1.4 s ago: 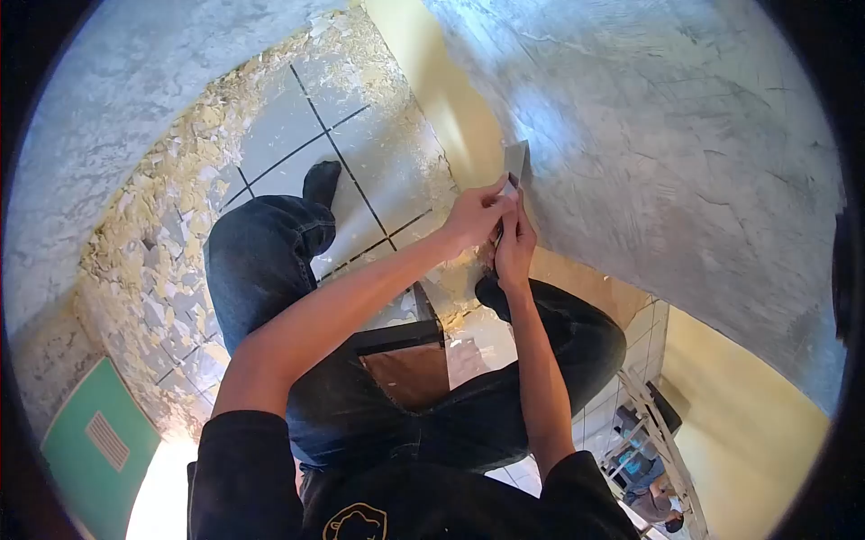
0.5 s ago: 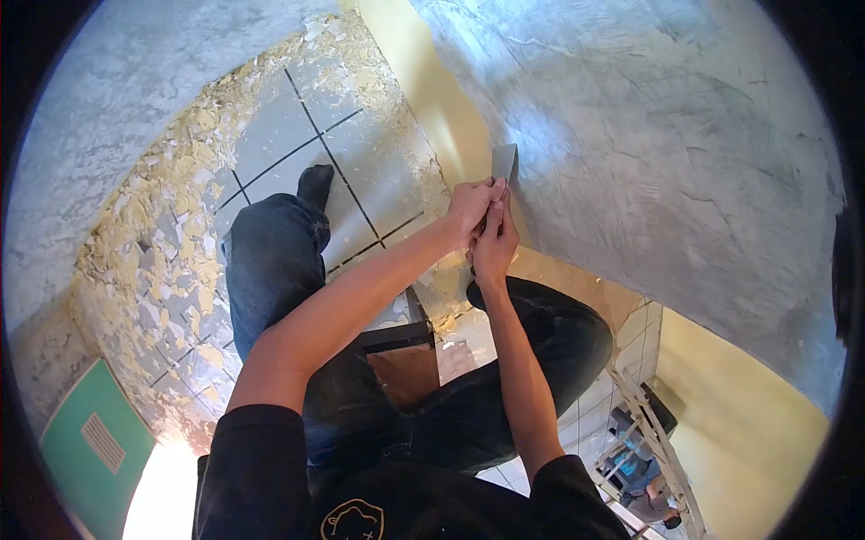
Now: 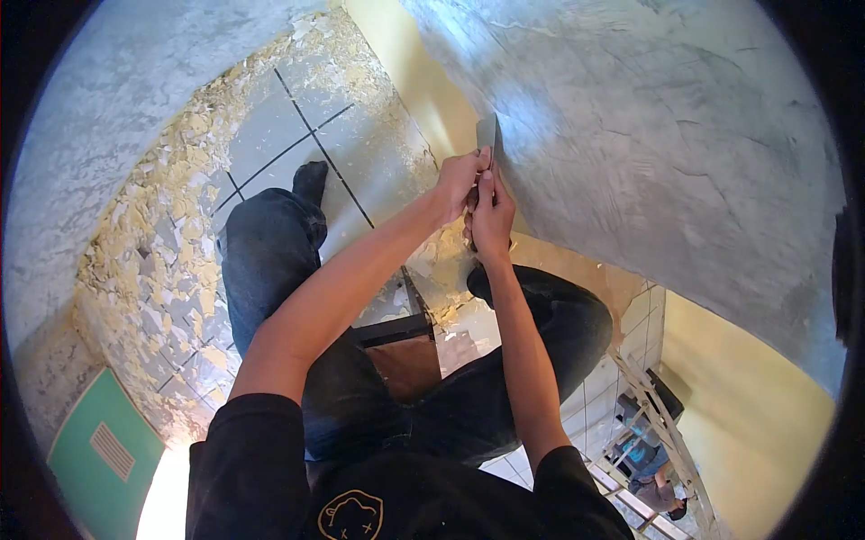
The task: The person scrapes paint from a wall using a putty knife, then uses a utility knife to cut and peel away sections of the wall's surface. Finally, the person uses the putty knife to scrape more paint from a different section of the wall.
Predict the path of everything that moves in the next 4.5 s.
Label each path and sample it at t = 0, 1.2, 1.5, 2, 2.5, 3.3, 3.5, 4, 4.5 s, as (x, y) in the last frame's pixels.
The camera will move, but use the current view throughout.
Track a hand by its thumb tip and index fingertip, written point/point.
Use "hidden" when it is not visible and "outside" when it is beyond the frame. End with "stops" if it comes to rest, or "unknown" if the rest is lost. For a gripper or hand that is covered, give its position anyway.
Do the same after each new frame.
metal putty knife with black and yellow handle: (484, 157) (481, 152) (481, 151) (468, 131) (475, 139) (479, 151) (480, 148) (468, 128) (471, 133)
left hand: (486, 151)/(491, 166) (484, 146)/(484, 162) (482, 148)/(484, 166) (470, 126)/(476, 142) (476, 133)/(481, 147) (479, 143)/(485, 158) (480, 149)/(483, 165) (469, 125)/(475, 148) (474, 132)/(480, 147)
right hand: (485, 177)/(481, 165) (480, 168)/(473, 158) (481, 170)/(476, 157) (473, 147)/(471, 138) (478, 159)/(478, 147) (481, 166)/(464, 171) (483, 165)/(471, 161) (472, 149)/(460, 147) (472, 150)/(462, 147)

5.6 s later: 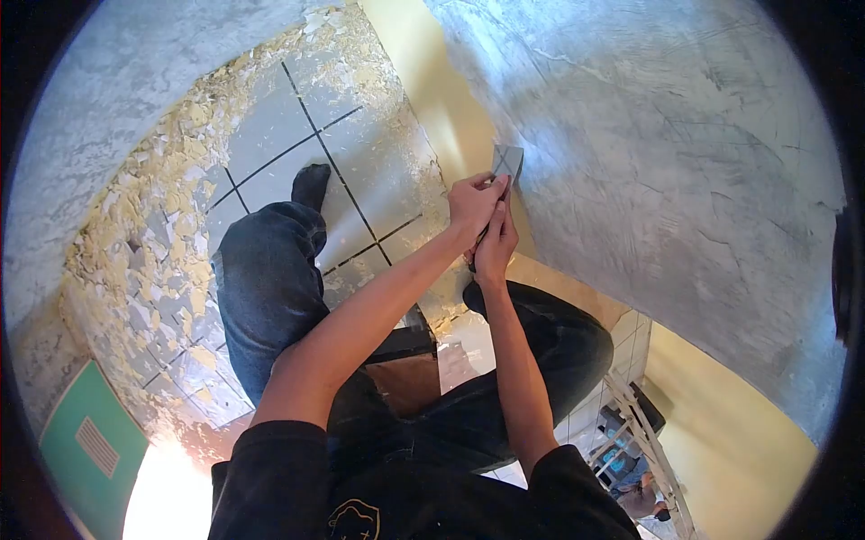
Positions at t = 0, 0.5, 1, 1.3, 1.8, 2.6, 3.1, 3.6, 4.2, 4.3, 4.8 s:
metal putty knife with black and yellow handle: (503, 184) (499, 178) (501, 180) (499, 173) (498, 170) (497, 179) (499, 173) (495, 161) (480, 137) (491, 159) (494, 162)
left hand: (503, 176)/(494, 171) (497, 170)/(480, 162) (506, 177)/(499, 175) (501, 169)/(500, 171) (501, 166)/(497, 172) (502, 176)/(491, 168) (501, 168)/(496, 169) (503, 157)/(499, 172) (480, 133)/(477, 137) (492, 150)/(485, 151) (498, 156)/(493, 162)
right hand: (501, 200)/(504, 180) (493, 197)/(499, 177) (499, 200)/(504, 180) (499, 192)/(483, 184) (499, 189)/(491, 176) (497, 198)/(500, 182) (492, 192)/(498, 178) (496, 183)/(493, 168) (480, 155)/(481, 142) (489, 178)/(489, 162) (494, 183)/(496, 166)

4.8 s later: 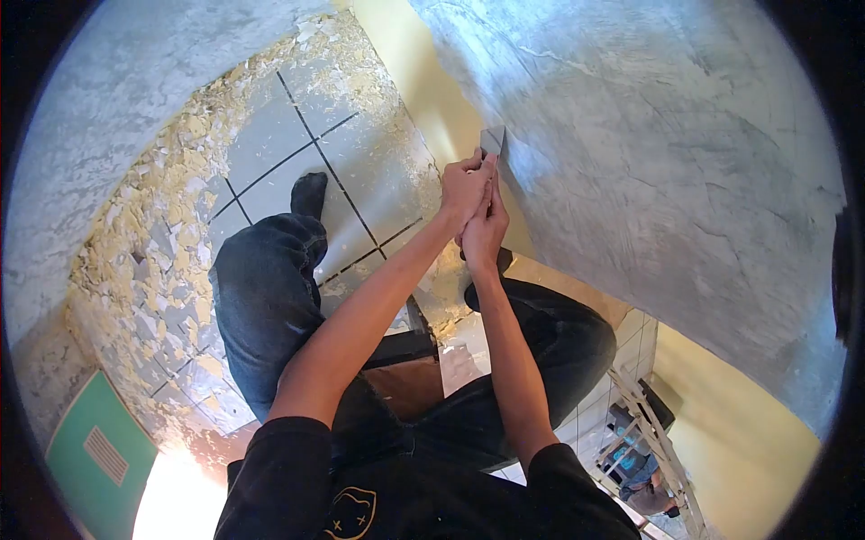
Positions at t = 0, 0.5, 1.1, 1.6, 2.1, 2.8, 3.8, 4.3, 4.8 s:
metal putty knife with black and yellow handle: (488, 163) (471, 126) (492, 165) (461, 116) (491, 169) (475, 147) (480, 153) (489, 167) (454, 112)
left hand: (492, 156)/(488, 163) (475, 121)/(472, 127) (495, 161)/(493, 162) (460, 112)/(461, 118) (492, 162)/(494, 173) (477, 140)/(470, 137) (481, 145)/(476, 144) (489, 158)/(483, 156) (455, 108)/(456, 113)
right hand: (489, 184)/(491, 167) (478, 143)/(461, 146) (493, 186)/(492, 169) (463, 132)/(459, 127) (493, 190)/(489, 174) (475, 163)/(476, 149) (475, 167)/(468, 158) (487, 188)/(486, 177) (453, 130)/(449, 125)

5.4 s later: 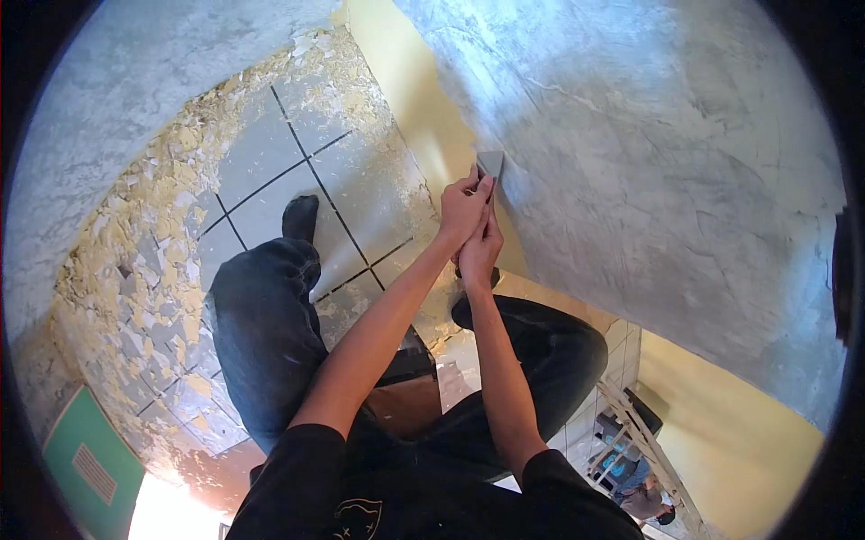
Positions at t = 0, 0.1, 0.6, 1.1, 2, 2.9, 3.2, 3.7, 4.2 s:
metal putty knife with black and yellow handle: (485, 184) (478, 170) (483, 174) (477, 170) (477, 182) (474, 176) (454, 127) (472, 168) (471, 172)
left hand: (490, 177)/(481, 174) (483, 164)/(477, 165) (482, 160)/(478, 173) (479, 153)/(479, 172) (473, 172)/(478, 186) (471, 168)/(475, 186) (450, 126)/(456, 136) (468, 159)/(474, 176) (466, 164)/(473, 182)
right hand: (487, 206)/(482, 192) (481, 191)/(479, 177) (486, 194)/(465, 199) (478, 182)/(471, 176) (477, 194)/(474, 180) (472, 191)/(474, 177) (455, 135)/(442, 135) (467, 181)/(470, 171) (467, 187)/(463, 176)

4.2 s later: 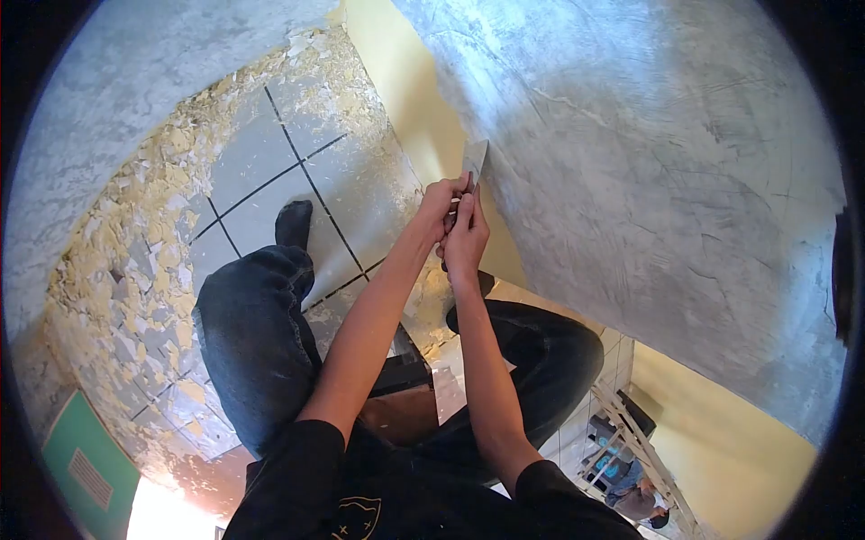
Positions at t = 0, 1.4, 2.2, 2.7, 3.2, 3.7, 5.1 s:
metal putty knife with black and yellow handle: (469, 181) (468, 178) (463, 173) (452, 215) (477, 284) (500, 276) (521, 227)
left hand: (465, 173)/(471, 190) (461, 172)/(465, 186) (458, 165)/(461, 176) (398, 133)/(395, 136) (426, 337)/(444, 319) (485, 269)/(480, 253) (526, 261)/(519, 211)
right hand: (465, 197)/(461, 185) (463, 195)/(460, 186) (464, 183)/(460, 172) (450, 222)/(453, 197) (479, 313)/(490, 278) (501, 293)/(507, 264) (507, 260)/(517, 231)

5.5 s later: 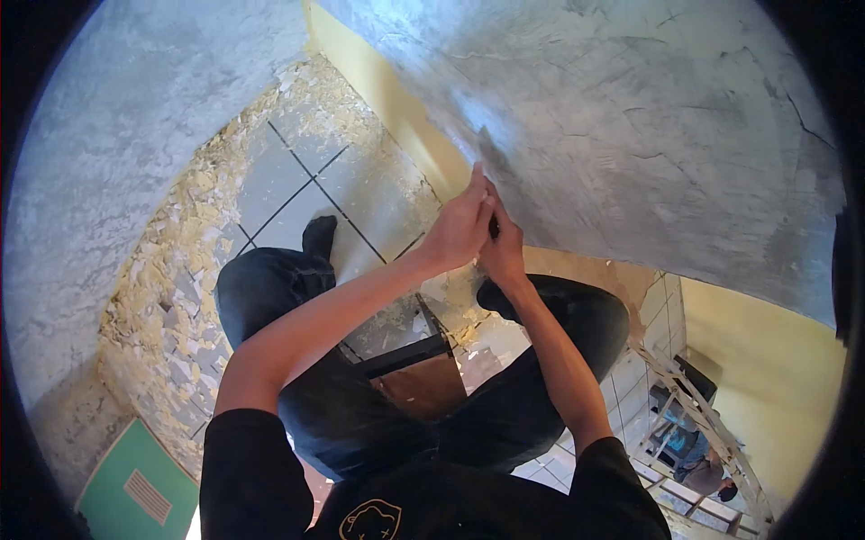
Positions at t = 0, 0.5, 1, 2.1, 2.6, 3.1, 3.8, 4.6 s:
metal putty knife with black and yellow handle: (484, 189) (451, 174) (468, 185) (457, 204) (463, 188) (460, 209) (488, 223) (465, 195)
left hand: (497, 200)/(481, 163) (440, 151)/(438, 155) (381, 110)/(373, 99) (420, 150)/(423, 141) (446, 148)/(451, 131) (458, 191)/(447, 176) (494, 212)/(479, 183) (475, 176)/(460, 152)
right hand: (480, 211)/(489, 178) (464, 209)/(455, 170) (484, 218)/(486, 178) (459, 230)/(451, 217) (459, 214)/(451, 209) (466, 228)/(463, 218) (489, 226)/(487, 213) (461, 198)/(466, 182)

